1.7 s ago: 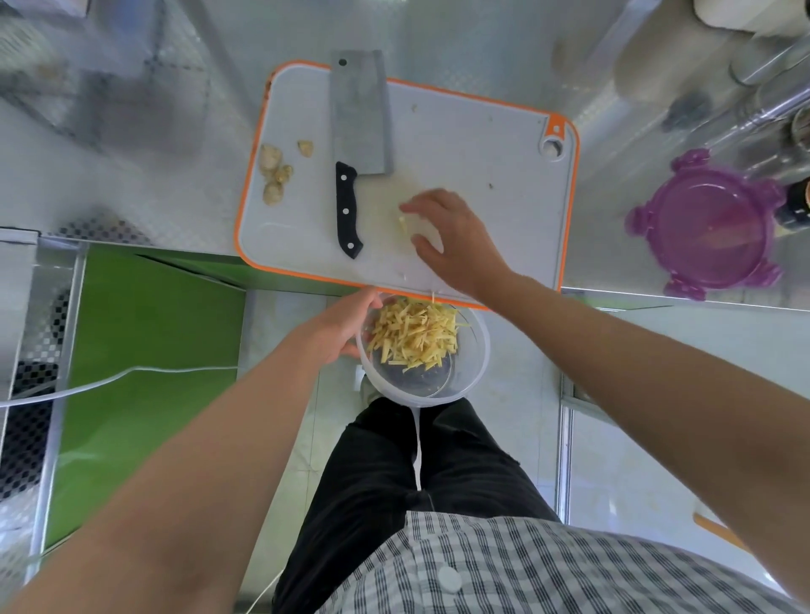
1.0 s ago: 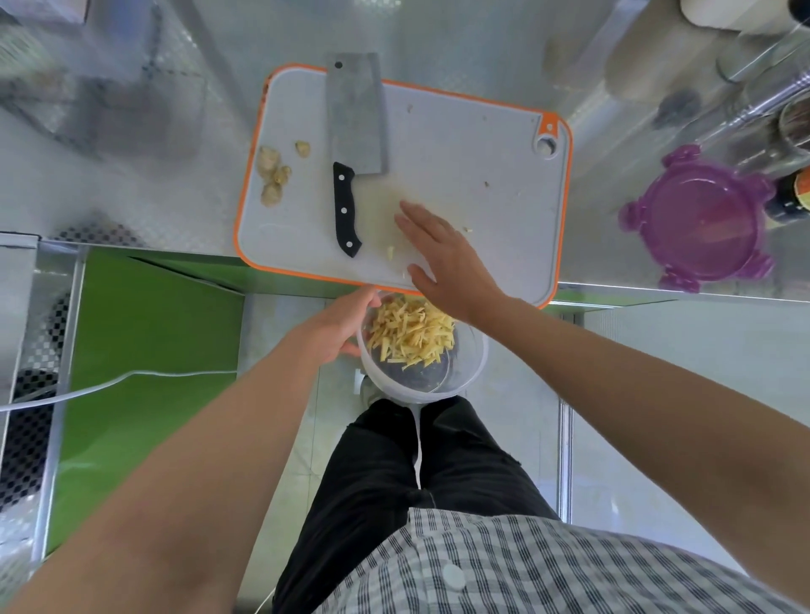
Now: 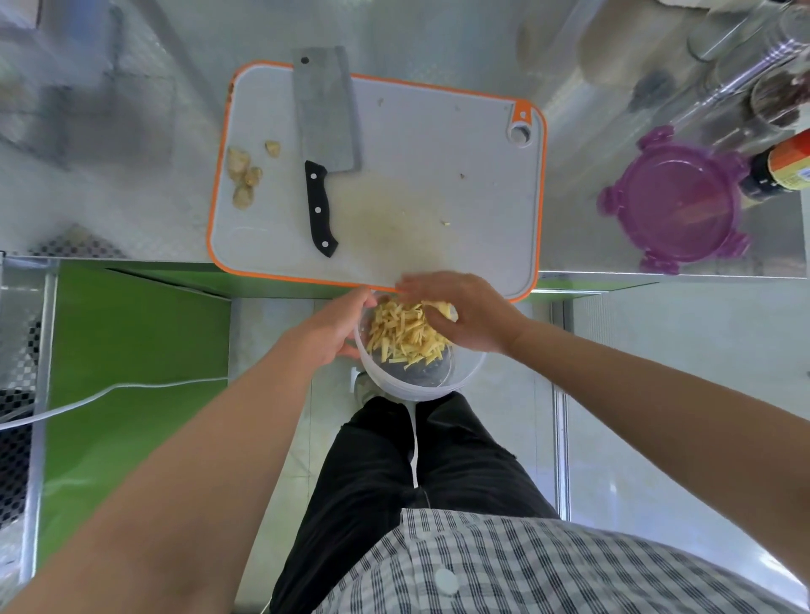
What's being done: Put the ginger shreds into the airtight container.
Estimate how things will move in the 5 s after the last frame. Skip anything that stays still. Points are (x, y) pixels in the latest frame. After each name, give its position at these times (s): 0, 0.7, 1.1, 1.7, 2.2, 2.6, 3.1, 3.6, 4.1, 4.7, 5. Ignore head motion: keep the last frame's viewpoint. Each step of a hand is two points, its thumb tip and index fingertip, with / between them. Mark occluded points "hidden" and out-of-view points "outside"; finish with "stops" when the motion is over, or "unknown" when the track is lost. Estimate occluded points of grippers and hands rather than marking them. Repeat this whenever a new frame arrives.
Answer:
clear round plastic container: (420, 344) (425, 344) (423, 344) (495, 380) (531, 233) stops
purple clip lid: (675, 201) (675, 201) (675, 201) (675, 201) (675, 201) (675, 201) (674, 206) (722, 141) (603, 160) (527, 222) (521, 229)
pile of ginger shreds: (409, 332) (413, 330) (411, 330) (486, 370) (517, 223) (538, 212) stops
left hand: (374, 302)/(386, 310) (378, 302)/(391, 309) (377, 304)/(389, 314) (445, 332)/(448, 347) (481, 206)/(488, 215) (554, 159)/(559, 127) (662, 192)/(631, 187) (690, 102)/(686, 133) (601, 95)/(566, 151) (489, 185)/(462, 188) (485, 184)/(460, 162)
right hand: (427, 302)/(400, 293) (439, 305)/(415, 273) (437, 333)/(413, 326) (494, 341)/(491, 342) (572, 253)/(557, 242) (640, 212)/(630, 199) (660, 272)/(671, 244) (762, 201)/(779, 191) (694, 188)/(700, 180) (600, 234)/(612, 245) (586, 250)/(597, 267)

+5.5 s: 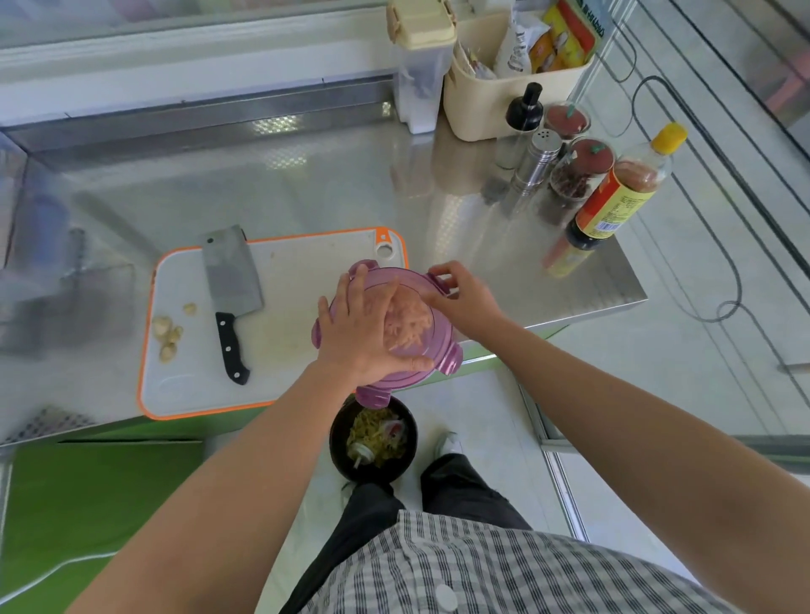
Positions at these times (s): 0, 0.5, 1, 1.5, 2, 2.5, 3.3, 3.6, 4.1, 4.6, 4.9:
clear round plastic container: (387, 330) (383, 330) (350, 325) (344, 323) (329, 330) (320, 333) (322, 333) (326, 334) (318, 333) (400, 302) (511, 283)
purple clip lid: (389, 328) (385, 327) (350, 319) (343, 319) (329, 328) (320, 331) (321, 331) (325, 331) (317, 331) (402, 295) (517, 273)
pile of ginger shreds: (401, 318) (398, 317) (366, 323) (360, 324) (353, 343) (338, 354) hidden hidden (320, 333) (389, 296) (506, 269)
left hand: (432, 362)/(390, 278) (426, 363)/(371, 269) (387, 325)/(328, 275) (376, 336)/(332, 279) (372, 343)/(315, 287) (341, 328)/(334, 294) (326, 332)/(324, 305) (346, 333)/(316, 298) (336, 344)/(321, 302) (364, 286)/(344, 301) (490, 286)/(485, 284)
right hand: (420, 292)/(430, 272) (422, 289)/(429, 295) (389, 305)/(415, 307) (375, 301)/(399, 312) (363, 304)/(378, 300) (372, 316)/(397, 337) (362, 307)/(387, 315) (353, 295)/(363, 273) (349, 291)/(359, 290) (445, 292)/(453, 314) (553, 302)/(551, 316)

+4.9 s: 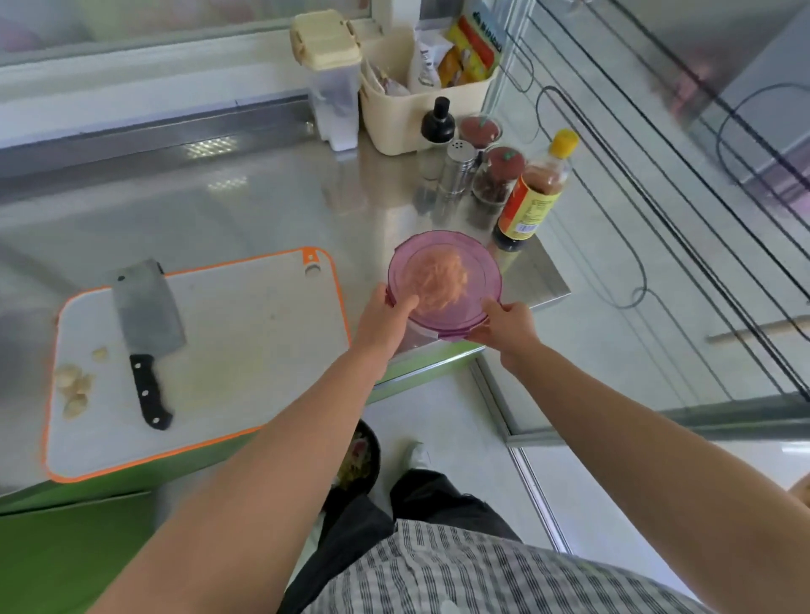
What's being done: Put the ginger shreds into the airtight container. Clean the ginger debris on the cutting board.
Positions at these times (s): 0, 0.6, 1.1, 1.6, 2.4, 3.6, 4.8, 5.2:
clear round plastic container: (440, 291) (457, 278) stops
purple clip lid: (444, 281) (461, 270) stops
black-handled cleaver: (148, 338) (148, 338) (142, 339) (127, 333) outside outside stops
orange-rimmed white cutting board: (199, 358) (199, 358) (199, 358) (199, 358) (196, 355) (244, 333) (278, 361) (243, 359)
pile of ginger shreds: (434, 279) (453, 267) stops
bunch of ginger scraps: (73, 387) (73, 387) (73, 387) (73, 387) (73, 387) (144, 398) (215, 463) (192, 464)
left hand: (415, 297)/(411, 296) (223, 364)/(233, 351) (160, 386)/(145, 379) (120, 387)/(103, 383) outside (96, 417)/(107, 421) (244, 498)/(240, 486) (216, 506)/(221, 488)
right hand: (481, 306)/(480, 319) (308, 349)/(299, 325) (246, 393)/(252, 351) (210, 412)/(211, 358) (155, 460)/(120, 393) (279, 414)/(224, 400) (328, 403)/(328, 387) (299, 396)/(294, 378)

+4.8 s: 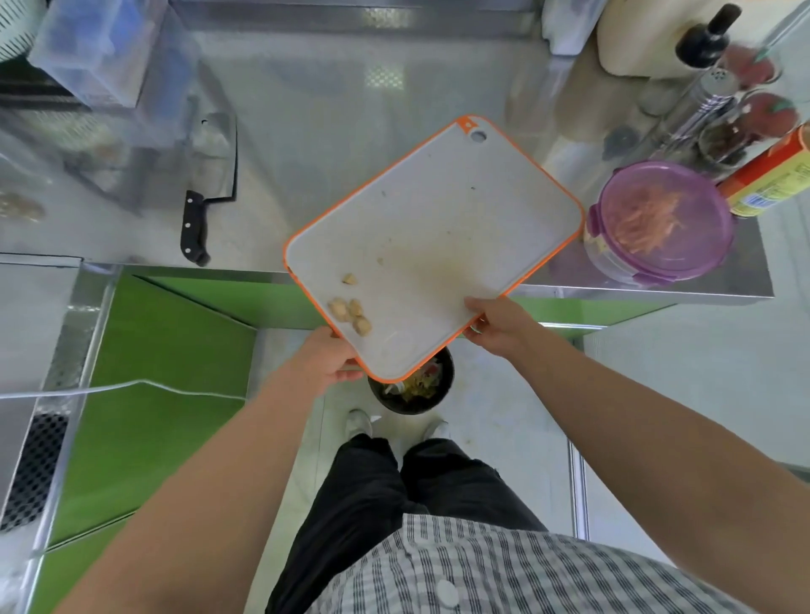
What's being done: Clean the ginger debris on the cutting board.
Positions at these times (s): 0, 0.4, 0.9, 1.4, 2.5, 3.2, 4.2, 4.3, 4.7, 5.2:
orange-rimmed white cutting board: (433, 246) (403, 231) (399, 228) (358, 229) (202, 266) (184, 322) (164, 395) (158, 406) (229, 364) (331, 245)
bunch of ginger scraps: (351, 313) (334, 305) (337, 310) (354, 358) (327, 374) hidden hidden hidden hidden hidden
left hand: (367, 350)/(366, 339) (346, 345)/(354, 333) (299, 312)/(258, 312) (259, 277)/(264, 316) (215, 358)/(215, 358) (232, 388)/(235, 394) (219, 434)/(222, 439) (215, 441)/(219, 451) (239, 427)/(246, 435) (301, 298)/(303, 309)
right hand: (462, 303)/(468, 288) (440, 285)/(439, 268) (425, 297)/(439, 270) (432, 301)/(432, 270) (338, 377)/(330, 330) (346, 381)/(362, 343) (366, 390)/(380, 363) (374, 388)/(405, 366) (392, 376)/(391, 376) (451, 288)/(452, 282)

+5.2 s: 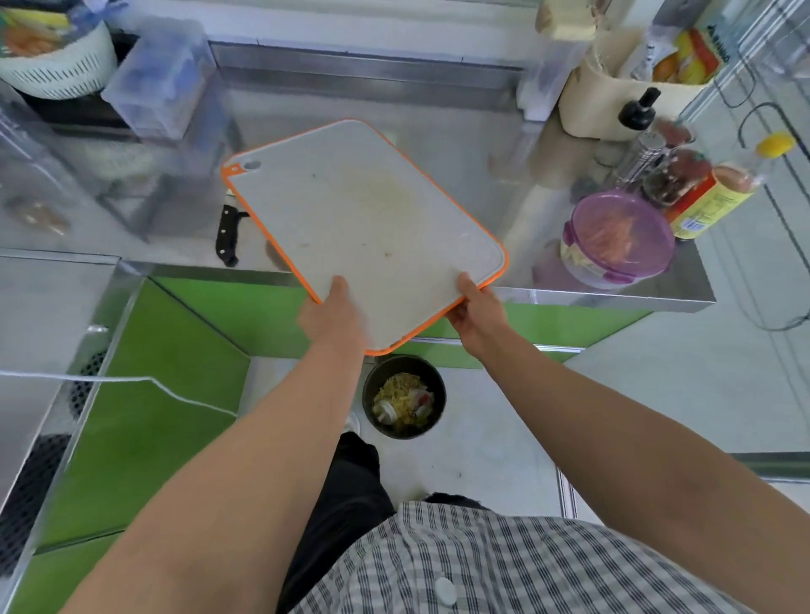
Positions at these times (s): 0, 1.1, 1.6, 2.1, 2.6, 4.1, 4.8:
orange-rimmed white cutting board: (364, 229) (393, 173) (377, 181) stops
left hand: (333, 277)/(329, 294) (354, 211)/(359, 213) (375, 254)/(379, 254) (366, 262)/(370, 264) (150, 197)/(151, 210) unknown
right hand: (457, 277)/(458, 272) (452, 230)/(477, 233) (459, 227)/(467, 215) (413, 258)/(411, 246) (188, 195)/(180, 199) unknown

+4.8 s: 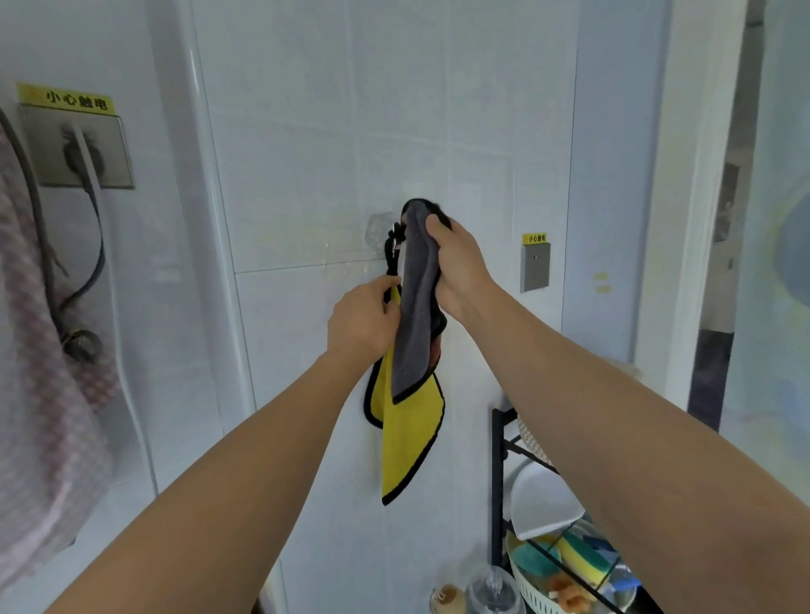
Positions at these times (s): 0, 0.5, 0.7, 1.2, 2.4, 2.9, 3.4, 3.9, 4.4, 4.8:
gray and rust-red cloth: (418, 304) (452, 365) (513, 467) outside hidden hidden hidden hidden hidden hidden
left hand: (389, 295)/(397, 274) (470, 332)/(452, 338) (498, 415)/(498, 439) outside unknown
right hand: (426, 216)/(413, 219) (454, 282)/(454, 289) (507, 369)/(505, 381) outside unknown

